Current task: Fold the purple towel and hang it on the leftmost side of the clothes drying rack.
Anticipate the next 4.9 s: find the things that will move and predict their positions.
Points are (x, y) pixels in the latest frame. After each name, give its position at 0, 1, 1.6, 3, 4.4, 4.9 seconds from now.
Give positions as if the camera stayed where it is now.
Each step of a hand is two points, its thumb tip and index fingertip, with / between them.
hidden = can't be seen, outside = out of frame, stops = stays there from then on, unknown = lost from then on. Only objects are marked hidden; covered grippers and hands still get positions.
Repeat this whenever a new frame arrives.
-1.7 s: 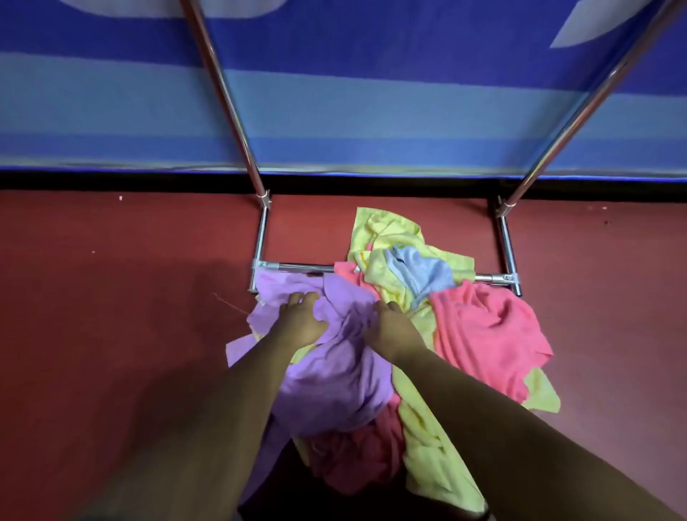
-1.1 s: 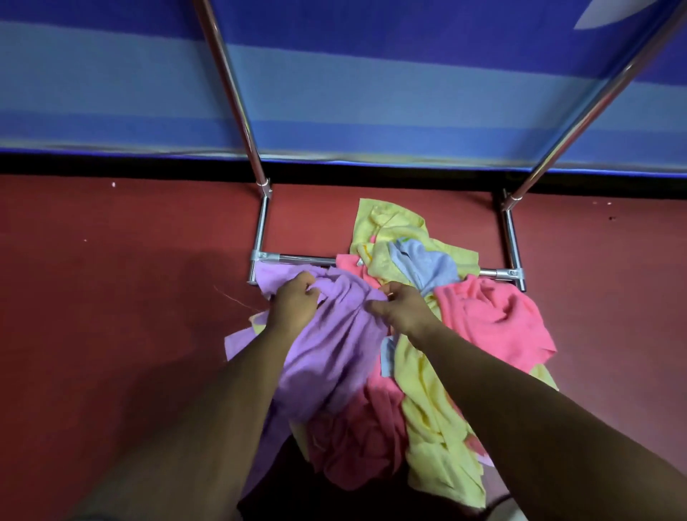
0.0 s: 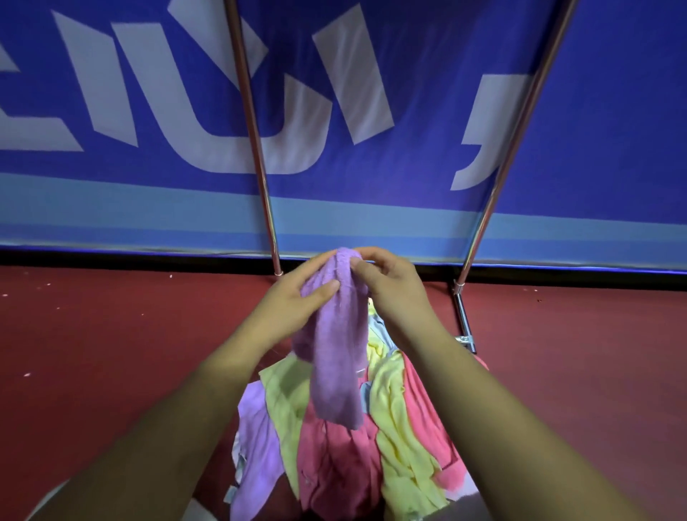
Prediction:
purple towel: (336, 335) (355, 363) (340, 345) (319, 322) (315, 372) (342, 339)
left hand: (340, 285)/(344, 256) (345, 295)/(354, 269) (329, 314)/(312, 305) (277, 291)/(272, 295) (325, 294)/(314, 285) (276, 331)/(270, 335)
right hand: (351, 263)/(343, 263) (360, 310)/(355, 303) (344, 297)/(351, 282) (378, 259)/(386, 266) (323, 288)/(328, 299) (424, 241)/(421, 252)

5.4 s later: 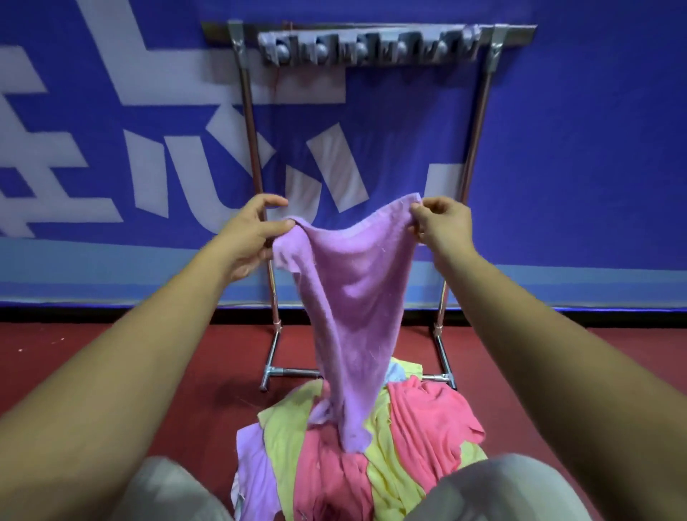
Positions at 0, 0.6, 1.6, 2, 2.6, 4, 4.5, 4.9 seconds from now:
purple towel: (351, 306) (359, 300) (390, 224) (360, 218) (336, 240) (341, 260) (330, 253) (341, 246)
left hand: (290, 225)/(292, 208) (354, 155)/(345, 158) (315, 30)/(335, 47) (298, 71)/(312, 64) (275, 74)/(275, 57) (347, 78)/(350, 85) (351, 50)/(342, 69) (330, 80)/(322, 92)
right hand: (414, 208)/(410, 214) (420, 153)/(398, 149) (444, 24)/(431, 24) (420, 63)/(416, 75) (391, 78)/(401, 74) (378, 95)/(387, 79) (344, 76)/(344, 81) (365, 94)/(374, 94)

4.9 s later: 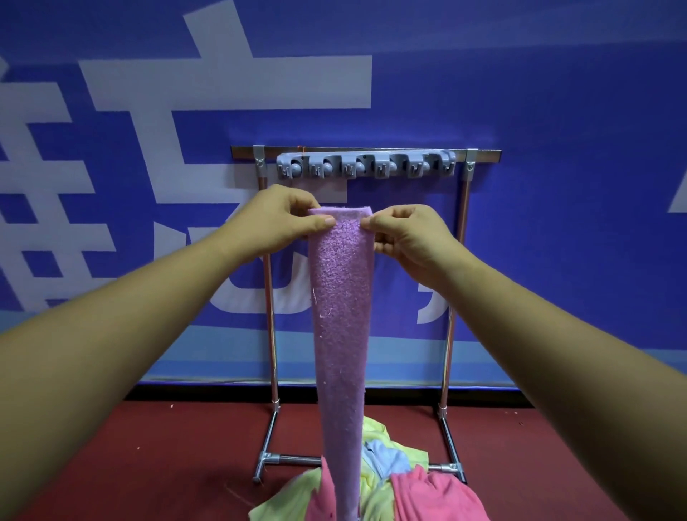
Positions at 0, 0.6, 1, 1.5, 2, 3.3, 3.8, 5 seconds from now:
purple towel: (341, 349) (329, 351) (344, 359) (335, 331) (312, 353) (299, 334) (299, 275) (292, 222)
left hand: (334, 220)/(327, 226) (335, 216)/(334, 210) (342, 293)/(345, 279) (331, 316)/(334, 313) (340, 279)/(350, 272) (294, 271)/(292, 279) (283, 236)/(277, 242) (271, 160)/(272, 164)
right hand: (361, 226)/(368, 230) (353, 223)/(351, 224) (358, 201)/(360, 204) (416, 221)/(421, 224) (350, 257)/(343, 267) (316, 250)/(319, 252) (318, 250)/(322, 240) (302, 156)/(302, 151)

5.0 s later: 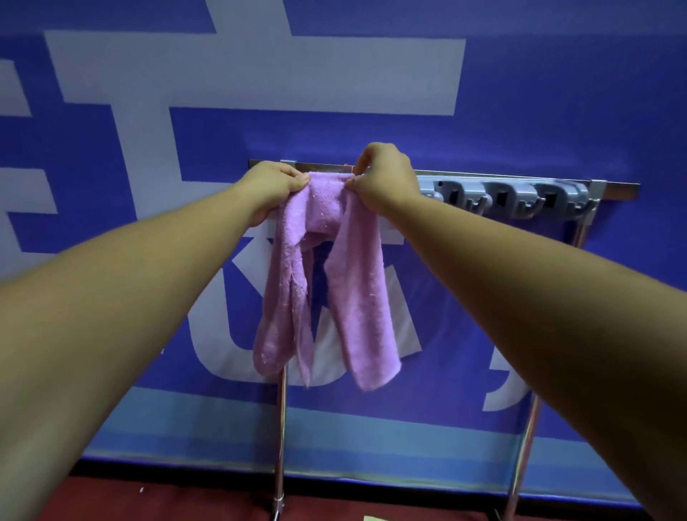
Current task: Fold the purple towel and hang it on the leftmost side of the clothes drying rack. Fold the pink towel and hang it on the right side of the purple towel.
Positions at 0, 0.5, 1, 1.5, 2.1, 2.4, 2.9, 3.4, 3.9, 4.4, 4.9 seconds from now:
purple towel: (327, 269) (315, 297) (325, 304) (310, 303) (328, 388) stops
left hand: (310, 181)/(310, 187) (316, 195)/(310, 192) (321, 202)/(308, 197) (299, 214)/(307, 205) (308, 413)/(301, 416) outside outside outside outside outside outside
right hand: (357, 177)/(358, 170) (346, 210)/(336, 221) (336, 219)/(337, 224) (343, 230)/(336, 234) (378, 407)/(385, 398) outside/(413, 511) outside outside outside outside outside

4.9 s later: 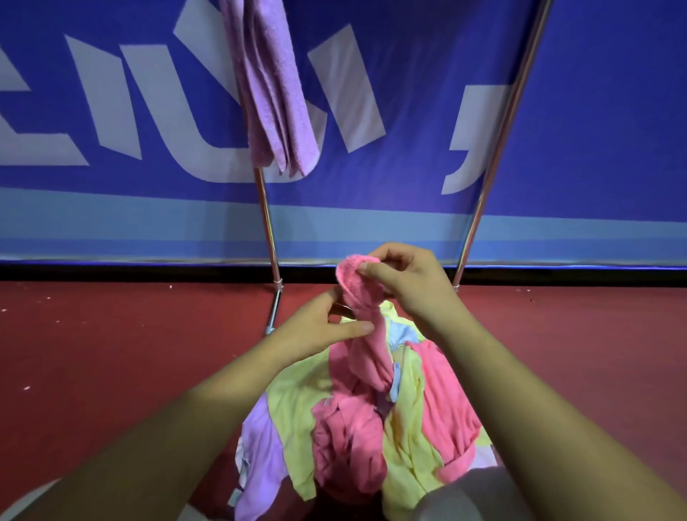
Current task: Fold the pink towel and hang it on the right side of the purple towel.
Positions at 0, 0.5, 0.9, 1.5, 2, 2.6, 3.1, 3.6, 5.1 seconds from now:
pink towel: (363, 328) (363, 302) (308, 330) (323, 326) (327, 333) (321, 335) (338, 324) (319, 332) (328, 326)
left hand: (371, 325)/(368, 300) (337, 275)/(345, 279) (319, 257)/(330, 255) (312, 282)/(318, 262) (320, 278)/(315, 275) (329, 270)/(334, 267) (288, 309)/(280, 312) (292, 272)/(298, 265) (306, 302)/(291, 304)
right hand: (358, 266)/(363, 272) (401, 235)/(403, 239) (335, 259)/(331, 268) (375, 253)/(383, 259) (376, 257)/(371, 254) (344, 281)/(343, 261) (395, 248)/(392, 255) (386, 264)/(386, 268) (367, 265)/(369, 264)

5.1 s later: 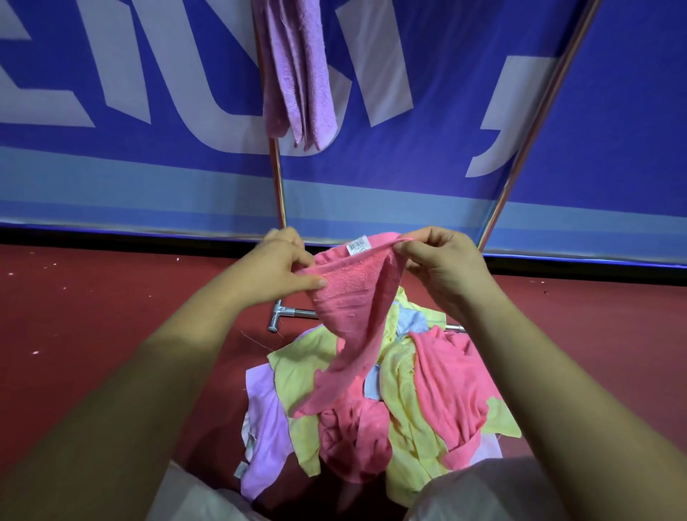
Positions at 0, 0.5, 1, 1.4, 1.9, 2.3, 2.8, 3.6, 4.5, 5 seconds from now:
pink towel: (352, 312) (346, 301) (424, 187) (442, 205) (458, 229) (504, 260) (442, 247) (444, 243) (437, 230) (444, 193)
left hand: (326, 285)/(310, 286) (312, 230)/(309, 221) outside outside outside unknown
right hand: (395, 249)/(398, 248) (412, 232)/(423, 235) outside outside outside outside outside outside outside outside

